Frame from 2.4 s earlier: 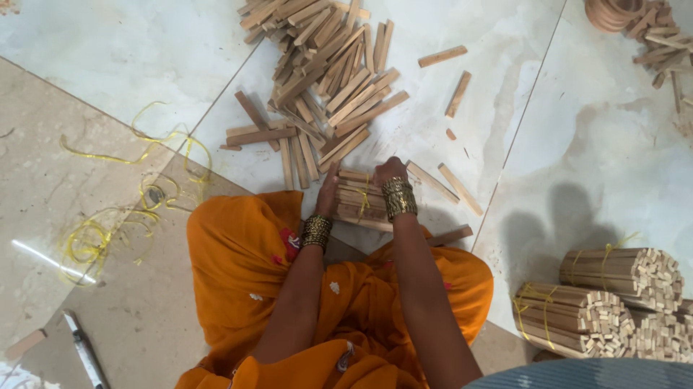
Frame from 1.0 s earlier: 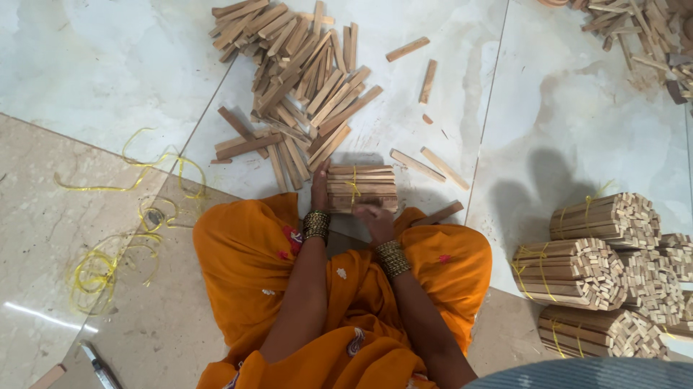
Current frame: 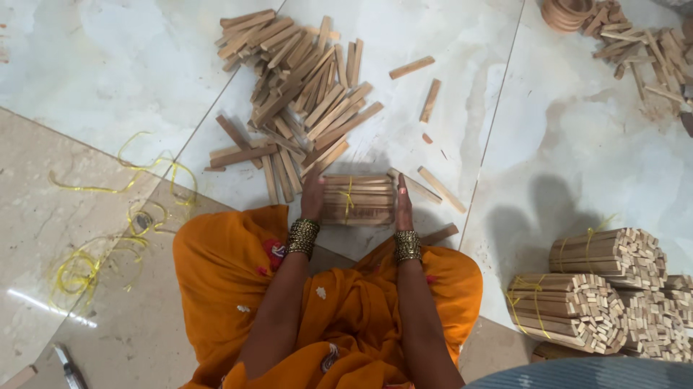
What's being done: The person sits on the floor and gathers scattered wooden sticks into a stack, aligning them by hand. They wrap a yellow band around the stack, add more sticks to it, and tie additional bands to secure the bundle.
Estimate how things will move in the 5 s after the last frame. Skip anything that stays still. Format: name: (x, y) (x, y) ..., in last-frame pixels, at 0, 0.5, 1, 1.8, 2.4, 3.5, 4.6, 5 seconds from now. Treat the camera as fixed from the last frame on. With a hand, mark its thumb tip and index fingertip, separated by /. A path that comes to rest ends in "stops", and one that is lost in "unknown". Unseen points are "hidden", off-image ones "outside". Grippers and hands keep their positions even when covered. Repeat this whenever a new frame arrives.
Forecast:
yellow plastic string: (103, 190) (103, 190) (103, 190) (103, 190) (103, 190) (103, 190) (124, 198) (91, 174)
yellow plastic string: (145, 166) (145, 166) (145, 166) (145, 166) (145, 166) (145, 166) (145, 166) (122, 194)
left hand: (326, 167)/(323, 149) (365, 179)/(363, 178) (359, 182)/(358, 184) (361, 175)/(356, 169) (344, 186)/(351, 178) (343, 184)/(340, 185) (193, 199)/(186, 199) (96, 171)/(91, 170)
right hand: (403, 179)/(402, 163) (355, 187)/(364, 166) (388, 195)/(396, 190) (370, 199)/(358, 197) (372, 199)/(369, 198) (371, 200)/(368, 200) (390, 215)/(393, 211) (404, 205)/(409, 198)

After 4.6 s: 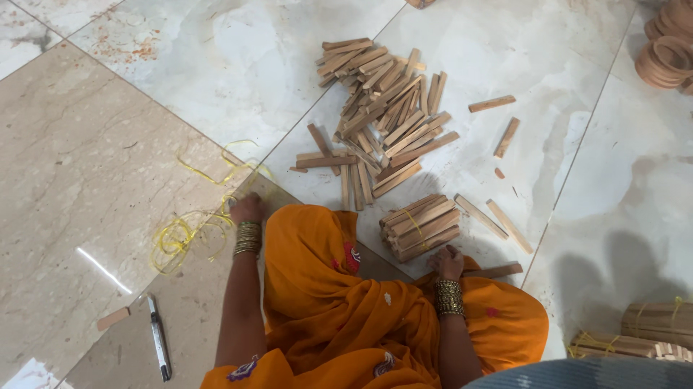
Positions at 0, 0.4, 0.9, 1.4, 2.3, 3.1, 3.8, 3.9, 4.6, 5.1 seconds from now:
bundle of wooden sticks: (420, 227) (420, 227) (420, 227) (420, 227) (420, 229) (410, 235) (400, 208) (397, 203) (415, 206) (429, 225)
yellow plastic string: (217, 182) (206, 157) (374, 225) (461, 249) (498, 261) (501, 268) (501, 268) (501, 268) (454, 215) (454, 223)
yellow plastic string: (245, 165) (221, 178) (208, 187) (195, 196) (194, 190) stops
left hand: (267, 194)/(261, 193) (206, 155)/(202, 154) (355, 222)/(357, 219) (174, 162)/(163, 156) (426, 213)/(401, 186) (408, 203)/(393, 208) (354, 200)/(381, 204) (348, 197)/(378, 198) (376, 195)/(399, 199) (404, 214)/(418, 221)
right hand: (444, 243)/(447, 240) (461, 235)/(467, 230) (372, 230)/(369, 222) (515, 214)/(498, 211) (452, 226)/(458, 219) (436, 229)/(416, 230) (443, 219)/(445, 215) (428, 218)/(457, 219) (465, 213)/(442, 211) (458, 223)/(444, 225)

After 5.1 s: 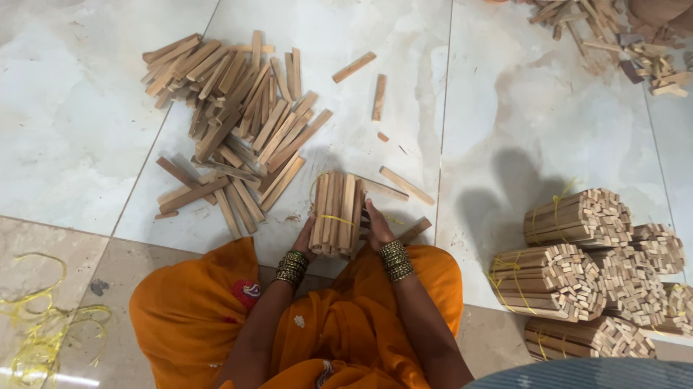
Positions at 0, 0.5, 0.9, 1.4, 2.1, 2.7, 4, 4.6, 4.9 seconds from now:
yellow plastic string: (366, 196) (388, 204) (408, 211) (386, 205) (378, 201) (358, 220) (361, 219) (340, 205) (343, 203)
left hand: (314, 207)/(332, 206) (341, 206)/(342, 196) (328, 204)/(327, 201) (313, 207)/(314, 203) (324, 170)/(318, 173) (362, 203)/(361, 203) (361, 219)/(354, 214) (346, 198)/(345, 195) (347, 202)/(345, 199)
right hand: (368, 195)/(359, 199) (367, 193)/(361, 193) (378, 196)/(380, 196) (387, 209)/(392, 199) (382, 197)/(384, 197) (357, 220)/(359, 216) (356, 210)/(353, 210) (421, 188)/(402, 177) (412, 184)/(396, 177)

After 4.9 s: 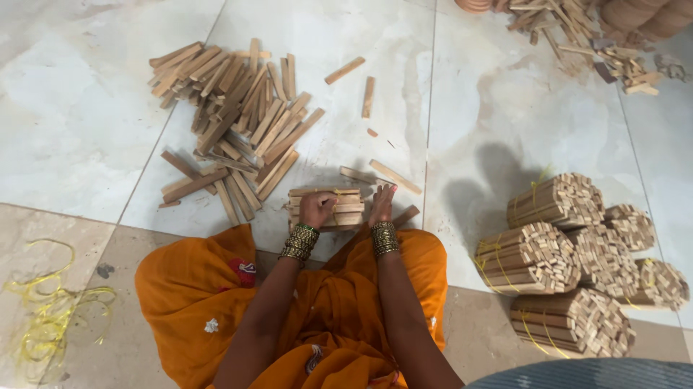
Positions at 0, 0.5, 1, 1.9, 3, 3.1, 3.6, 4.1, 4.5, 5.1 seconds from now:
yellow plastic string: (337, 196) (342, 198) (346, 199) (341, 205) (344, 205) (345, 204) (345, 207) (346, 207) (343, 212) (343, 215)
left hand: (340, 195)/(338, 192) (346, 200)/(344, 197) (350, 200)/(348, 200) (339, 215)/(339, 209) (340, 209)/(339, 204) (339, 210)/(338, 203) (337, 219)/(337, 216) (336, 217)/(333, 213) (331, 219)/(330, 219) (329, 229)/(331, 226)
right hand: (401, 178)/(387, 173) (375, 175)/(372, 169) (350, 200)/(346, 197) (341, 202)/(341, 200) (351, 203)/(352, 201) (355, 202)/(356, 201) (355, 196)/(357, 196) (354, 194)/(356, 195) (354, 198)/(354, 200) (351, 200)/(352, 203)

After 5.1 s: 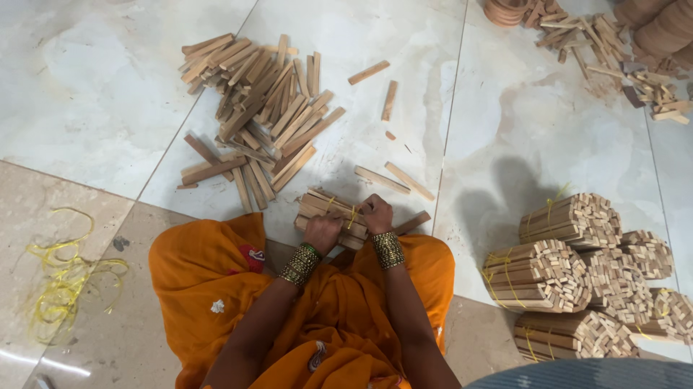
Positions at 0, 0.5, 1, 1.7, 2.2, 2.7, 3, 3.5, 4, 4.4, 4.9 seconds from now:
bundle of wooden sticks: (332, 218) (331, 218) (333, 220) (326, 226) (327, 230) (330, 237) (329, 238) stops
yellow plastic string: (353, 215) (352, 215) (355, 218) (350, 219) (353, 224) (356, 230) (356, 231) (356, 227) (354, 224) (352, 227) (347, 226)
left hand: (338, 227)/(340, 225) (339, 239)/(341, 230) (350, 219)/(359, 215) (346, 225)/(348, 222) (349, 229)/(346, 227) (348, 237)/(349, 229) (348, 240)/(347, 233) (346, 240)/(350, 229) (348, 242)/(352, 232) (345, 243)/(347, 240) (340, 246)/(344, 241)
right hand: (363, 201)/(363, 204) (361, 205)/(363, 205) (362, 208)/(365, 209) (352, 211)/(357, 213) (347, 205)/(363, 189) (381, 206)/(379, 213) (363, 222)/(372, 233) (365, 217)/(366, 214) (356, 241)/(354, 239) (349, 275)/(344, 277) (351, 225)/(347, 222)

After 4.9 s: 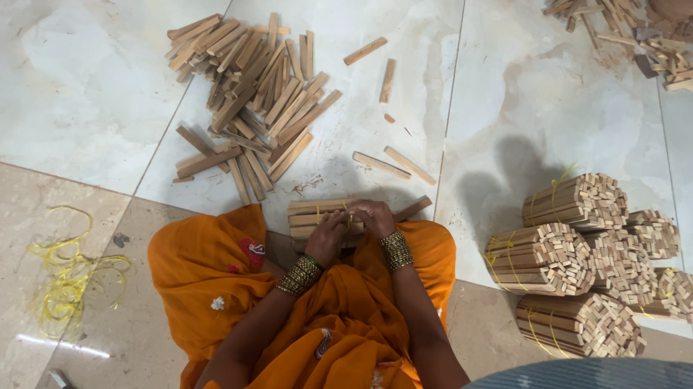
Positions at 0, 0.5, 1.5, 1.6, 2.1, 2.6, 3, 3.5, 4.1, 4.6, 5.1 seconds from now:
left hand: (341, 232)/(345, 227) (348, 241)/(352, 238) (348, 223)/(347, 211) (350, 221)/(345, 214) (345, 222)/(341, 202) (350, 213)/(347, 213) (352, 208)/(346, 205) (356, 215)/(351, 213) (353, 212)/(349, 210) (354, 215)/(350, 212) (353, 219)/(349, 217)
right hand: (352, 211)/(348, 208) (347, 211)/(340, 210) (346, 208)/(341, 205) (348, 207)/(341, 205) (348, 205)/(342, 203) (348, 211)/(347, 208) (369, 206)/(370, 208) (368, 207)/(370, 202) (355, 224)/(350, 200) (355, 210)/(354, 206) (351, 213)/(348, 213)

